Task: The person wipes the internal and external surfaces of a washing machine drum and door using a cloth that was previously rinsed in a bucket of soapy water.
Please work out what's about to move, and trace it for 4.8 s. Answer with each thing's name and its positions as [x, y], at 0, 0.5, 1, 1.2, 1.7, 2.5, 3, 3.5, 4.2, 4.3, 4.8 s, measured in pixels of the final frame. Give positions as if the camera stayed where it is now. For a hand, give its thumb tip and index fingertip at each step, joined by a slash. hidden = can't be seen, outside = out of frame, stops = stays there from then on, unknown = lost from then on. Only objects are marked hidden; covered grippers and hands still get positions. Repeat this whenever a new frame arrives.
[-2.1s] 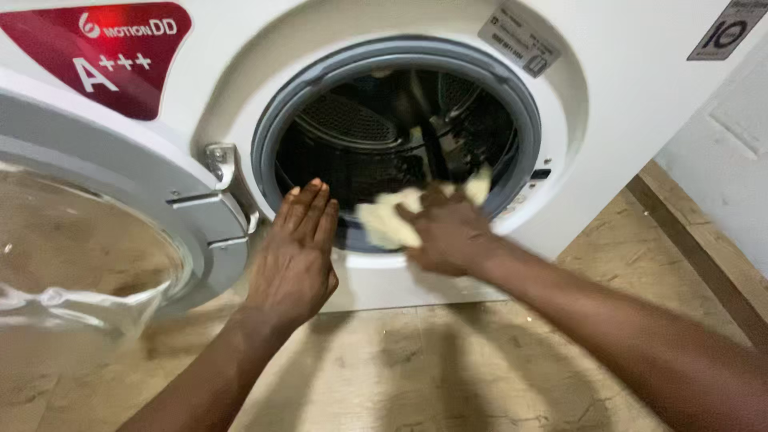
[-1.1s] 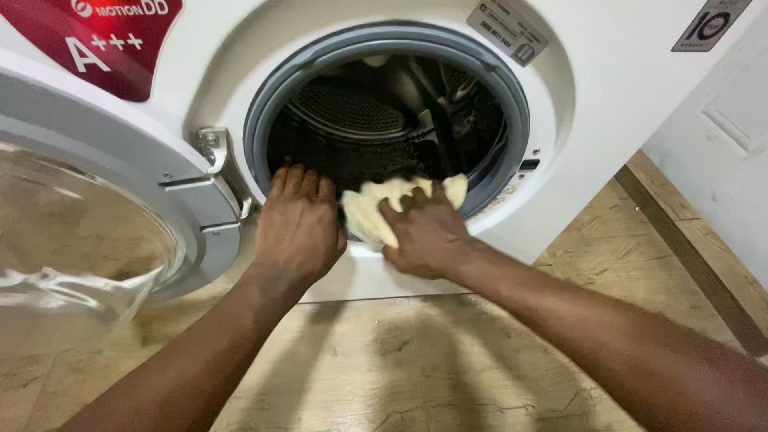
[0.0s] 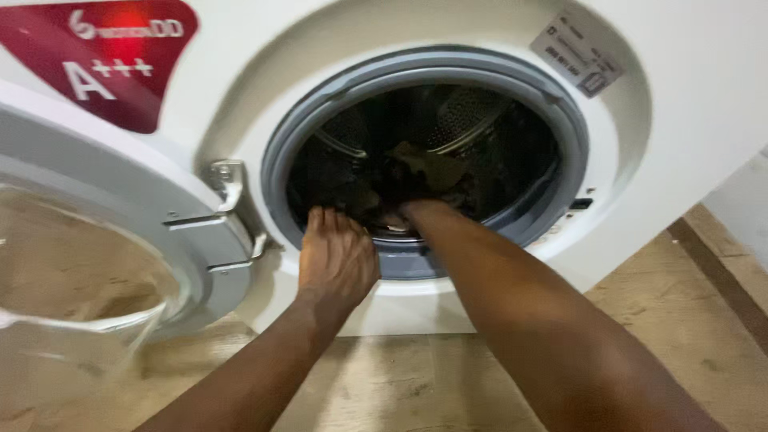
pale yellow cloth: hidden hidden hidden hidden hidden [388, 175] [311, 165] [375, 189] [290, 138] [295, 126] [293, 166]
left hand: [365, 244]/[340, 240] [371, 246]/[348, 253] [377, 235]/[354, 248] [374, 239]/[349, 239] [376, 238]/[349, 243] [378, 242]/[350, 248] [380, 241]/[351, 245] [377, 246]/[353, 245] [377, 252]/[352, 258] [385, 248]/[360, 250] [384, 250]/[357, 257]

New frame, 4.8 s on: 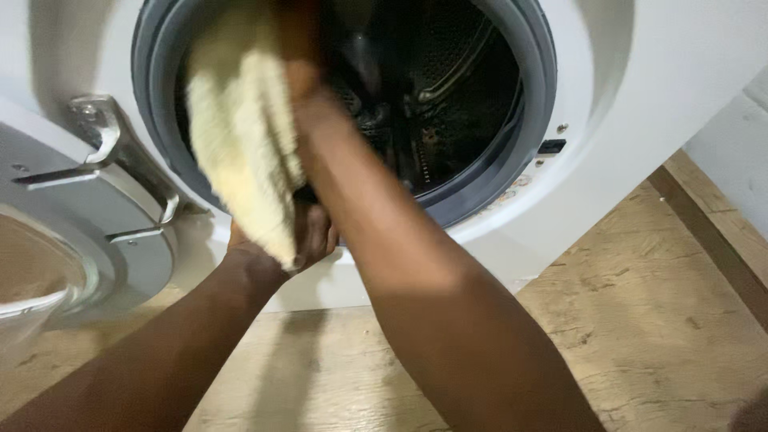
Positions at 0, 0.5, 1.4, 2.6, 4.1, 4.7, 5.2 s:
pale yellow cloth: [246, 126] [384, 81] [275, 170] [397, 152] [351, 156] [319, 153] [408, 141]
left hand: [342, 212]/[314, 221] [338, 211]/[306, 218] [336, 219]/[315, 223] [348, 211]/[341, 206] [312, 205]/[284, 220] [314, 203]/[283, 223] [317, 208]/[281, 228]
right hand: [278, 94]/[288, 59] [269, 22]/outside [220, 112]/[224, 63] [343, 161]/[353, 128] [351, 193]/[353, 167] [312, 188]/[317, 169] [352, 156]/[368, 141]

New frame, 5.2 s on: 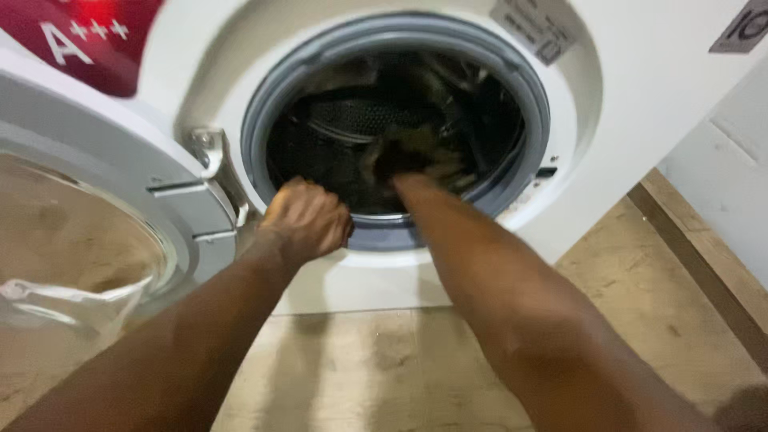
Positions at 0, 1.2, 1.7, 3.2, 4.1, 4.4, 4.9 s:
pale yellow cloth: [414, 158] [385, 206] [439, 192] [330, 139] [407, 140] [412, 189] [455, 46]
left hand: [342, 218]/[309, 236] [351, 225]/[314, 239] [349, 223]/[318, 233] [250, 232]/[242, 181] [309, 90]/[306, 51] [319, 96]/[304, 60] [324, 91]/[333, 72]
right hand: [364, 172]/[377, 159] [329, 183]/[341, 198] [386, 206]/[407, 197] [378, 109]/[343, 96] [480, 117]/[440, 76] [470, 143]/[438, 123] [422, 144]/[402, 91]

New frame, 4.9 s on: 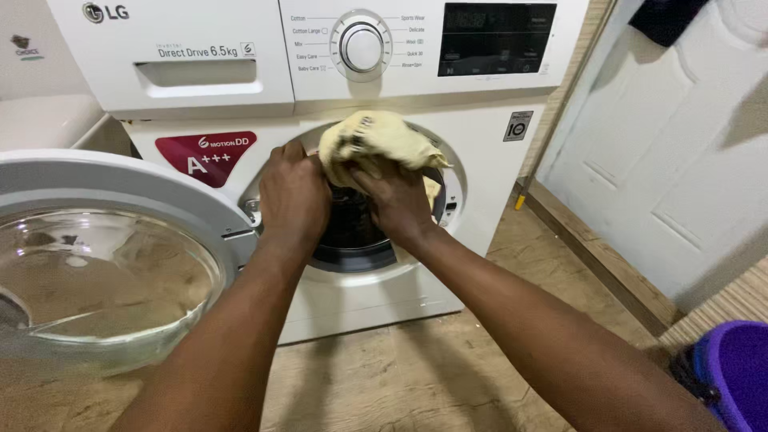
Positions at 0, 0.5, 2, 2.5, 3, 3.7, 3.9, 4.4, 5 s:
pale yellow cloth: [378, 144] [442, 214] [440, 201] [427, 172] [441, 194] [336, 206] [298, 284] [366, 237] [282, 280]
left hand: [317, 172]/[320, 163] [316, 164]/[319, 168] [311, 166]/[300, 143] [311, 164]/[298, 144] [310, 162]/[294, 144] [305, 162]/[297, 157] [309, 182]/[299, 167] [335, 239]/[336, 224] [338, 224]/[332, 218]
right hand: [370, 192]/[355, 167] [423, 225]/[424, 197] [413, 212]/[445, 178] [401, 197]/[418, 165] [422, 216]/[423, 188] [327, 226]/[326, 193] [282, 249]/[284, 218] [358, 280]/[347, 253] [305, 270]/[315, 249]

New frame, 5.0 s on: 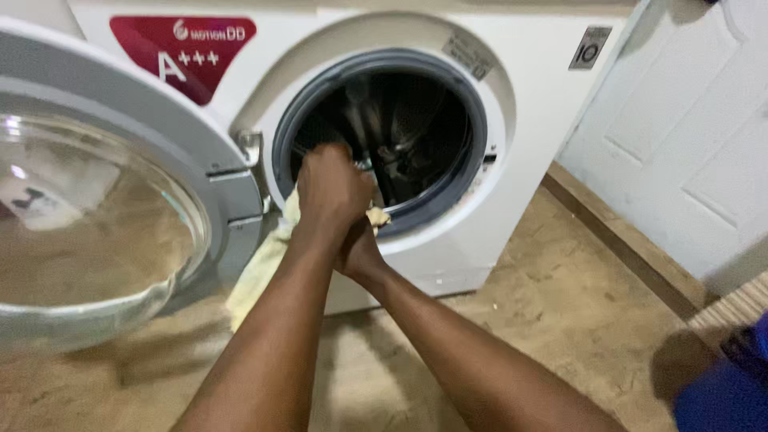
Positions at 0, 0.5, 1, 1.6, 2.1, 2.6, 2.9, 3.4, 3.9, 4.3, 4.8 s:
pale yellow cloth: [282, 246] [413, 206] [399, 216] [324, 111] [322, 125] [295, 148] [326, 102] [316, 116] [329, 257] [386, 210] [376, 254]
left hand: [355, 177]/[347, 170] [372, 206]/[367, 193] [355, 204]/[351, 195] [306, 88]/[296, 109] [276, 126]/[275, 147] [298, 149]/[284, 145] [293, 113]/[283, 117] [268, 119]/[263, 136] [316, 131]/[311, 146] [337, 204]/[328, 208] [361, 163]/[373, 176]
right hand: [310, 234]/[321, 211] [401, 247]/[387, 214] [362, 245]/[363, 222] [339, 93]/[341, 73] [329, 96]/[345, 73] [283, 142]/[283, 114] [358, 88]/[343, 77] [300, 129]/[333, 92] [301, 232]/[310, 201] [381, 249]/[370, 212] [373, 218]/[356, 184]

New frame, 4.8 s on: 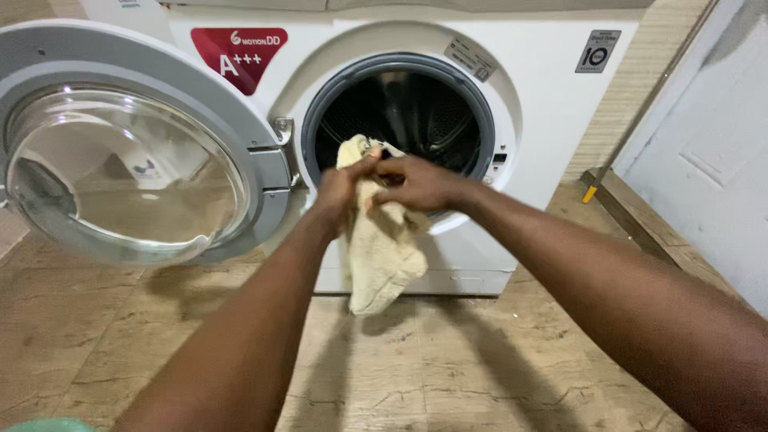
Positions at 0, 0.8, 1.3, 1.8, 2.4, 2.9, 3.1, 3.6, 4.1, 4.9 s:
pale yellow cloth: [378, 234] [388, 203] [345, 175] [406, 214] [473, 180] [440, 199] [444, 191] [479, 159] [453, 194] [449, 135]
left hand: [372, 154]/[387, 169] [369, 190]/[350, 184] [339, 122]/[357, 127] [441, 209]/[425, 206] [487, 156]/[474, 164] [462, 213]/[458, 209] [475, 197]/[469, 199] [498, 131]/[478, 126] [466, 195]/[467, 190] [432, 83]/[425, 88]
right hand: [373, 199]/[368, 173] [416, 153]/[413, 149] [417, 125]/[424, 136] [428, 132]/[428, 144] [488, 85]/[508, 94] [495, 82]/[507, 94] [500, 74]/[509, 87] [516, 61]/[520, 80] [531, 39]/[532, 64] [510, 61]/[517, 71]

